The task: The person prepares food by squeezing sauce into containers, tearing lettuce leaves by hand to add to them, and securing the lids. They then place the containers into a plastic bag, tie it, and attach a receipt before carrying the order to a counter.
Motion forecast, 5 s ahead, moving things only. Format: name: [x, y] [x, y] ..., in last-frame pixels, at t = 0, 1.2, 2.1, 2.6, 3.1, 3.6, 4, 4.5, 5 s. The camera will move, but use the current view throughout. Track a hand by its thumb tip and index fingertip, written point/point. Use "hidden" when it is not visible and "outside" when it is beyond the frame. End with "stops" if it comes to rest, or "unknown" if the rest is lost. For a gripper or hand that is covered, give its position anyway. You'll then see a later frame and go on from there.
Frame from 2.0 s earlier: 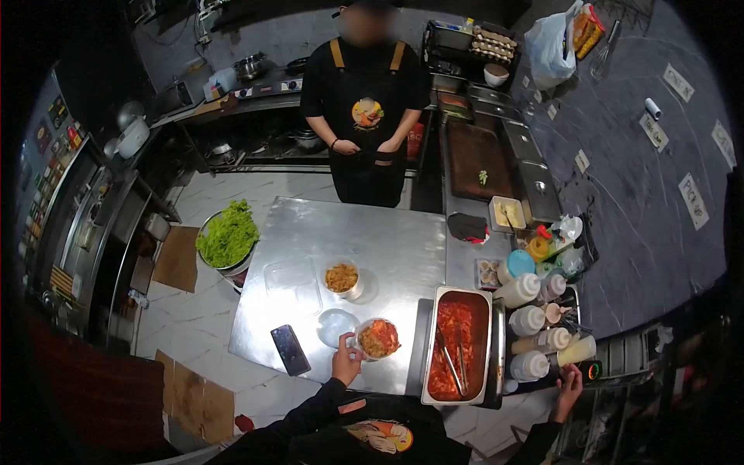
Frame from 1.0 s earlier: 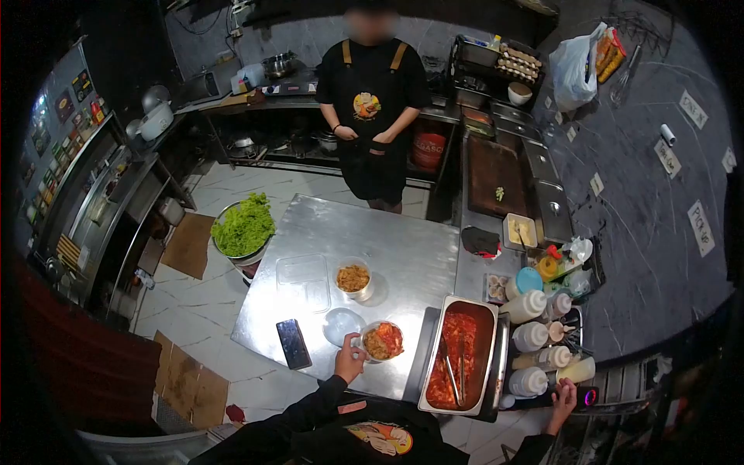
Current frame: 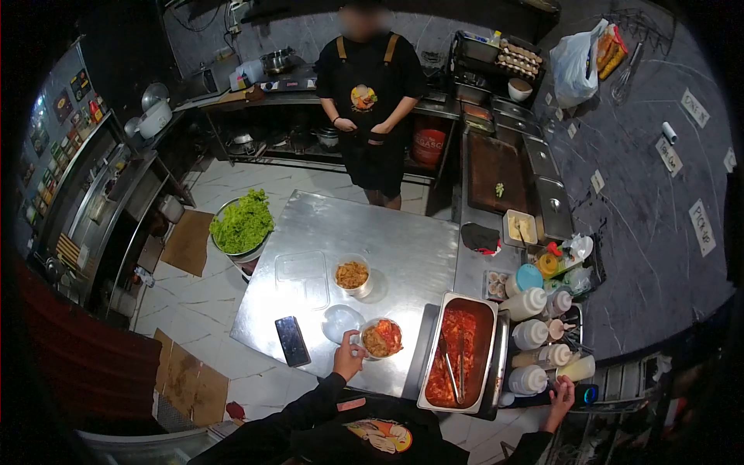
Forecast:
stack of clear round plastic lids: [342, 322] [342, 322] [342, 322] [342, 322] [342, 322] [342, 322] [337, 328] [335, 333] [306, 365]
left hand: [362, 350]/[357, 334] [362, 349]/[358, 333] [362, 350]/[357, 332] [362, 352]/[358, 334] [343, 348]/[333, 323] [352, 347]/[351, 307] [338, 350]/[350, 317] [329, 352]/[334, 311] [291, 375]/[312, 346]
right hand: [564, 382]/[563, 378] [586, 384]/[587, 374] [584, 388]/[586, 378] [591, 383]/[594, 373] [592, 373]/[597, 359] [398, 368]/[410, 357] [313, 346]/[320, 339] [333, 352]/[336, 350] [297, 372]/[317, 357]

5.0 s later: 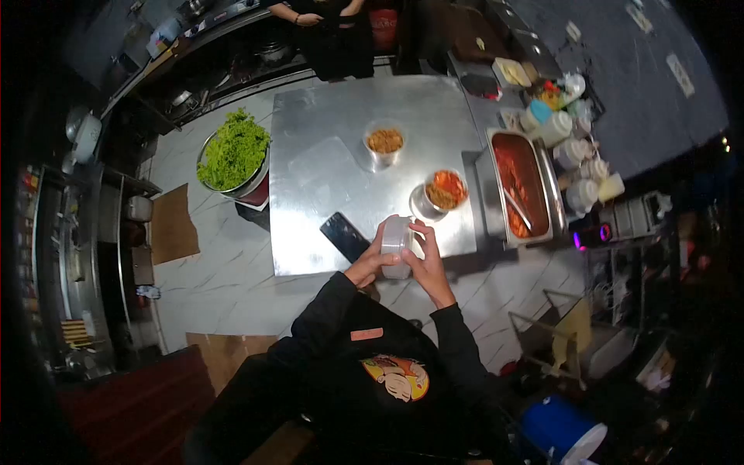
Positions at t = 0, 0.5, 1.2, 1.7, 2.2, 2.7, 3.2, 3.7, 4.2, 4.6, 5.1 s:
stack of clear round plastic lids: [396, 245] [443, 302] [442, 275] [502, 371] outside hidden hidden hidden hidden hidden hidden
clear round plastic lid: hidden hidden hidden [518, 428] outside outside [529, 430] [497, 256] [488, 235] [494, 229] [492, 221]
left hand: [399, 259]/[394, 220] [446, 321]/[453, 281] [435, 274]/[445, 271] [514, 382]/[515, 377] outside outside [509, 438]/[546, 419] [486, 291]/[489, 242] [496, 250]/[476, 204] [504, 239]/[481, 200] [507, 238]/[487, 197]
right hand: [403, 251]/[412, 225] [430, 326]/[461, 281] [428, 285]/[472, 256] [514, 438]/[529, 422] outside outside [535, 441]/[542, 421] [521, 261]/[526, 228] [548, 118]/[581, 130] [556, 120]/[581, 125] [537, 116]/[561, 118]

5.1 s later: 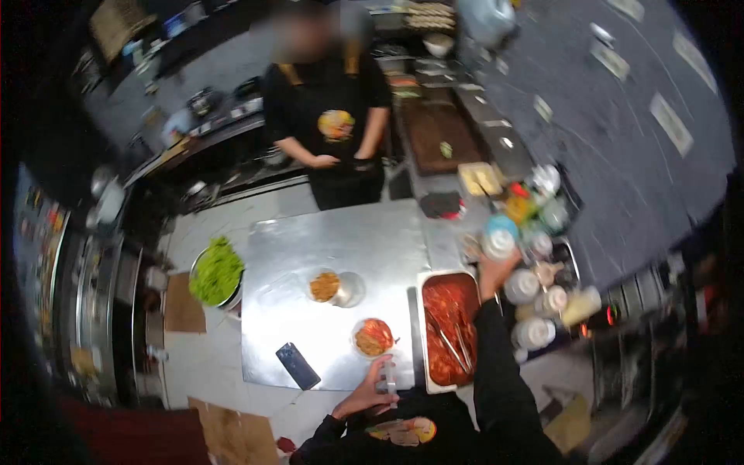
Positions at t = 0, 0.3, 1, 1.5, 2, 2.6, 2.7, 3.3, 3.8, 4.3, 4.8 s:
clear round plastic lid: [387, 381] [381, 392] [379, 392] [339, 389] outside outside outside outside outside outside [328, 463]
large squeeze bottle of white sauce: [498, 248] [498, 247] [533, 322] outside outside outside outside outside outside outside [432, 462]
left hand: [398, 399]/[390, 357] [394, 404]/[377, 366] [380, 408]/[371, 363] [328, 398]/[355, 361] outside/[432, 458] outside outside outside outside outside [331, 458]/[346, 446]
right hand: [482, 247]/[514, 243] [484, 251]/[515, 242] [519, 336]/[577, 304] outside outside outside outside outside outside outside outside/[443, 448]

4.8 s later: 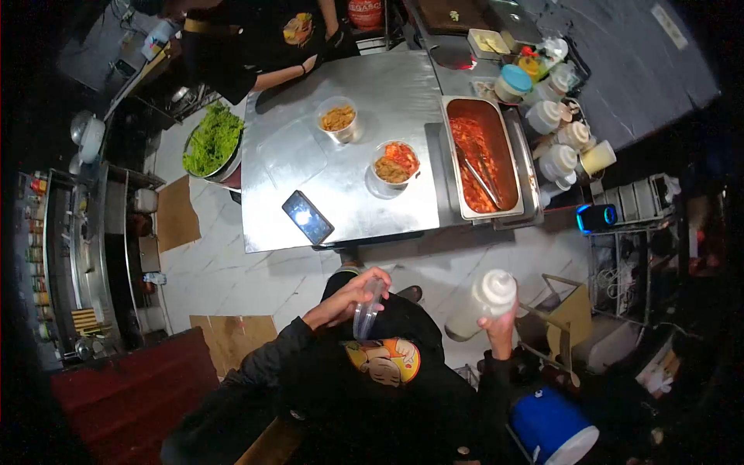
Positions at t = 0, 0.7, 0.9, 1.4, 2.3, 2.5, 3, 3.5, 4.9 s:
clear round plastic lid: [367, 309] [238, 200] [239, 198] [241, 190] [242, 194] [241, 195] [236, 205] [228, 221] [233, 223]
large squeeze bottle of white sauce: [480, 306] [415, 200] [416, 199] [406, 172] [421, 195] [420, 218] [364, 132] [353, 109] [367, 103]
left hand: [373, 296]/[387, 281] [232, 187]/[249, 183] [234, 184]/[252, 182] [236, 178]/[253, 177] [238, 183]/[255, 180] [237, 183]/[254, 182] [232, 194]/[248, 191] [222, 210]/[237, 208] [227, 211]/[242, 207]
right hand: [477, 316]/[498, 276] [411, 170]/[426, 171] [393, 176]/[413, 177] [374, 166]/[400, 168] [392, 178]/[421, 180] [413, 186]/[426, 190] [332, 126]/[354, 123] [320, 120]/[352, 111] [335, 113]/[357, 100]

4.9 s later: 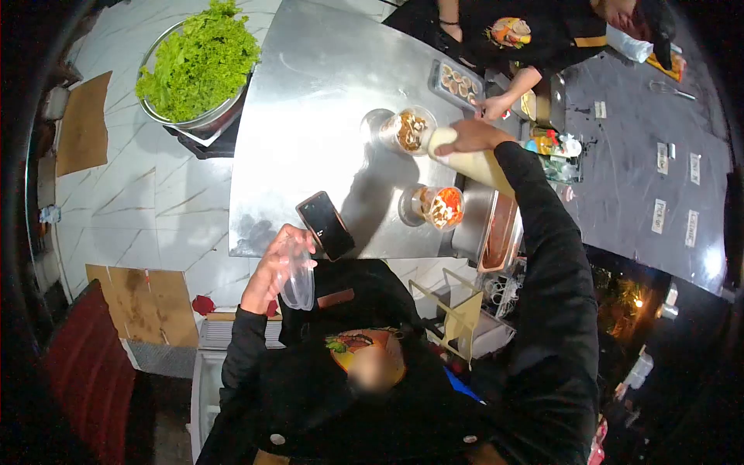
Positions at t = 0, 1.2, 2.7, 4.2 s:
clear round plastic lid: [296, 274] [318, 262] [390, 295] [449, 302]
large squeeze bottle of white sauce: [474, 162] [463, 202] [528, 191] [543, 184]
left hand: [288, 257]/[298, 241] [311, 243]/[321, 226] [384, 283]/[381, 265] [454, 293]/[442, 271]
right hand: [439, 150]/[451, 134] [445, 168]/[443, 159] [543, 199]/[549, 157] [545, 173]/[558, 190]

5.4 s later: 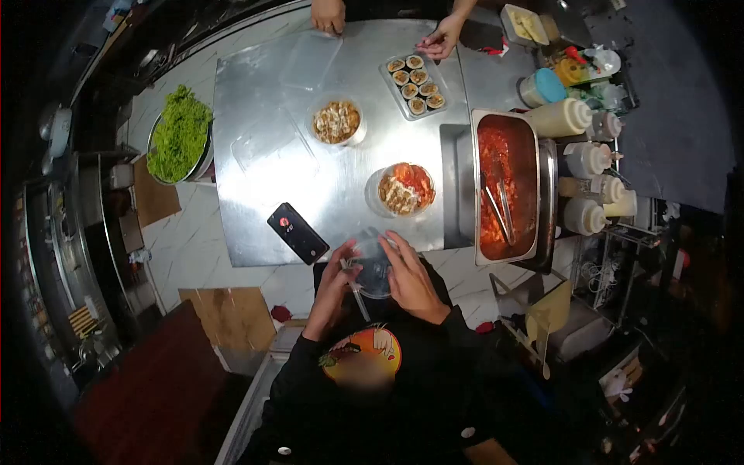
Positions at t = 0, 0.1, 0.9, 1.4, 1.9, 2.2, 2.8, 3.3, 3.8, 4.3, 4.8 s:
clear round plastic lid: [356, 291] [360, 294] [293, 278] [280, 278] [282, 279] [285, 281] [309, 282] [354, 282] [369, 285] [334, 280] [312, 258]
clear round plastic lid: [373, 263] [374, 262] [411, 188] [407, 189] [400, 185] [401, 182] [396, 183] [398, 189] stops
metal tongs: [500, 212] [500, 212] [500, 212] [500, 212] [500, 212] [500, 212] [500, 212] [494, 193] [493, 188] [495, 186] [497, 197]
left hand: [353, 270]/[352, 243] [357, 273]/[357, 244] [282, 254]/[291, 229] [261, 246]/[275, 227] [265, 246]/[277, 227] [266, 251]/[280, 229] [290, 252]/[305, 233] [346, 252]/[352, 229] [357, 257]/[360, 231] [329, 244]/[340, 220] [300, 223]/[316, 206]
right hand: [389, 275]/[384, 240] [380, 288]/[382, 240] [388, 221]/[385, 167] [377, 196]/[380, 167] [374, 188]/[374, 161] [372, 189]/[375, 160] [374, 188]/[375, 162] [511, 217]/[517, 211] [513, 213]/[529, 195] [501, 202]/[509, 204] [504, 221]/[514, 226]

